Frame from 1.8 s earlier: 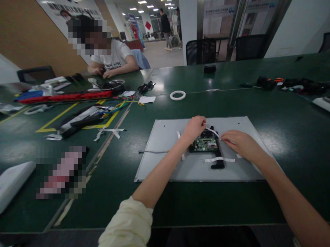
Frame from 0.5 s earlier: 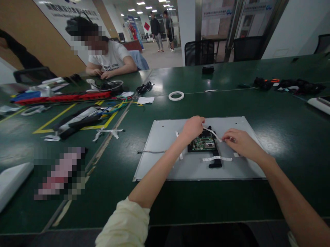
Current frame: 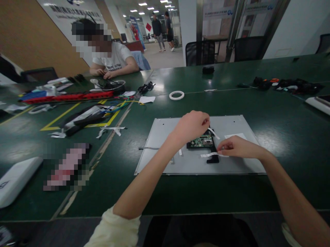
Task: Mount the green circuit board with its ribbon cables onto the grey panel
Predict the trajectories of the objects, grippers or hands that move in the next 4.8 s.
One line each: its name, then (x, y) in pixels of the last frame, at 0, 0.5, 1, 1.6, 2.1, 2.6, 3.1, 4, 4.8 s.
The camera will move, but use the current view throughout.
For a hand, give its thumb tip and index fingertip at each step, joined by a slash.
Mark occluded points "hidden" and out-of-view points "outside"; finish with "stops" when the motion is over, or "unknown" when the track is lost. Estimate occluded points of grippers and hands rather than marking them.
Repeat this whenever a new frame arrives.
left hand: (208, 124)/(207, 128) (207, 144)/(209, 148) (215, 157)/(218, 158) (210, 152)/(209, 155) (210, 152)/(207, 157) (209, 152)/(206, 157) (208, 153)/(205, 156) (209, 154)/(204, 156) (199, 154)/(195, 156)
right hand: (220, 154)/(219, 156) (221, 158)/(221, 155) (221, 156)/(218, 155) (220, 153)/(218, 154) (222, 153)/(222, 156) (222, 153)/(221, 157) (222, 153)/(221, 156) (219, 154)/(223, 152) (225, 152)/(228, 151)

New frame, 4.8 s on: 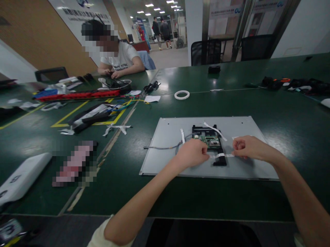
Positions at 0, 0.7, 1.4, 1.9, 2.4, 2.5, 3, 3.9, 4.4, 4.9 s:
white tape strip: (221, 155) (211, 159) stops
white tape strip: (183, 137) (183, 143) (178, 144) (180, 137) (179, 138) (180, 138) (191, 127) (183, 139) (183, 140) (184, 135)
left hand: (207, 155)/(202, 157) (181, 132)/(181, 128) (179, 127)/(181, 121) (181, 127)/(182, 122) (182, 128)/(183, 124) (181, 128)/(182, 123) (179, 147)/(186, 134) (175, 143)/(182, 138) (175, 144)/(184, 137) (175, 143)/(181, 137)
right hand: (234, 153)/(236, 153) (228, 143)/(232, 144) (222, 141)/(223, 141) (194, 157)/(183, 150) (189, 153)/(184, 151) (190, 151)/(185, 150) (203, 136)/(196, 132) (189, 149)/(185, 147) (188, 149)/(185, 147) (191, 143)/(188, 140)

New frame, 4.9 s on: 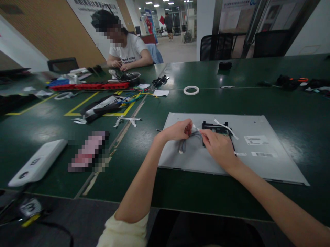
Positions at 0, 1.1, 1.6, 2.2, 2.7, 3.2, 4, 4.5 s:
grey metal panel: (221, 144) (221, 144) (221, 144) (221, 144) (221, 144) (223, 144) (232, 139) (233, 138)
white tape strip: (196, 129) (194, 136) (195, 137) (196, 136) (195, 138) (204, 126) stops
left hand: (186, 137)/(192, 131) (191, 134)/(198, 131) (194, 137)/(197, 130) (193, 143)/(199, 128) (194, 133)/(197, 123) (182, 121)/(184, 115) (181, 120)/(182, 116) (183, 121)/(184, 118)
right hand: (204, 137)/(201, 134) (198, 148)/(193, 149) (194, 155)/(190, 153) (192, 161)/(189, 162) (189, 183)/(180, 178) (191, 170)/(178, 160) (193, 152)/(190, 138) (232, 118)/(228, 109)

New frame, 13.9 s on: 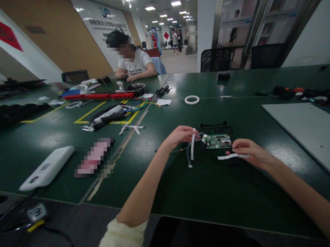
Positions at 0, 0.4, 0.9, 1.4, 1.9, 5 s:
white tape strip: (232, 156) (231, 156) (232, 155) (235, 153) (235, 152) (225, 165)
white tape strip: (193, 143) (191, 141) (187, 130) (198, 133) (198, 133) (193, 154)
left hand: (197, 132)/(199, 134) (195, 128)/(198, 129) (186, 118)/(189, 117) (197, 130)/(197, 122) (198, 133)/(197, 120) (197, 141)/(199, 142)
right hand: (234, 151)/(233, 147) (234, 152)/(233, 148) (234, 151)/(233, 147) (237, 148)/(237, 144) (237, 148)/(239, 144) (182, 140)/(179, 134)

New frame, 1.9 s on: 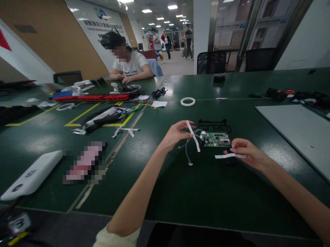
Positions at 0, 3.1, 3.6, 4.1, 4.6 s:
green circuit board on black bracket with cables: (216, 139) (213, 149) (211, 150) stops
white tape strip: hidden (176, 136) (177, 143) stops
white tape strip: (230, 155) (221, 168) (221, 168) stops
white tape strip: (193, 136) (189, 157) (189, 152) (189, 147) (189, 145)
left hand: (193, 136)/(193, 123) (193, 144)/(195, 145) unknown
right hand: (232, 151)/(234, 147) (177, 143)/(174, 137) (177, 147)/(173, 140) (214, 120)/(211, 112) (280, 132)/(289, 134)

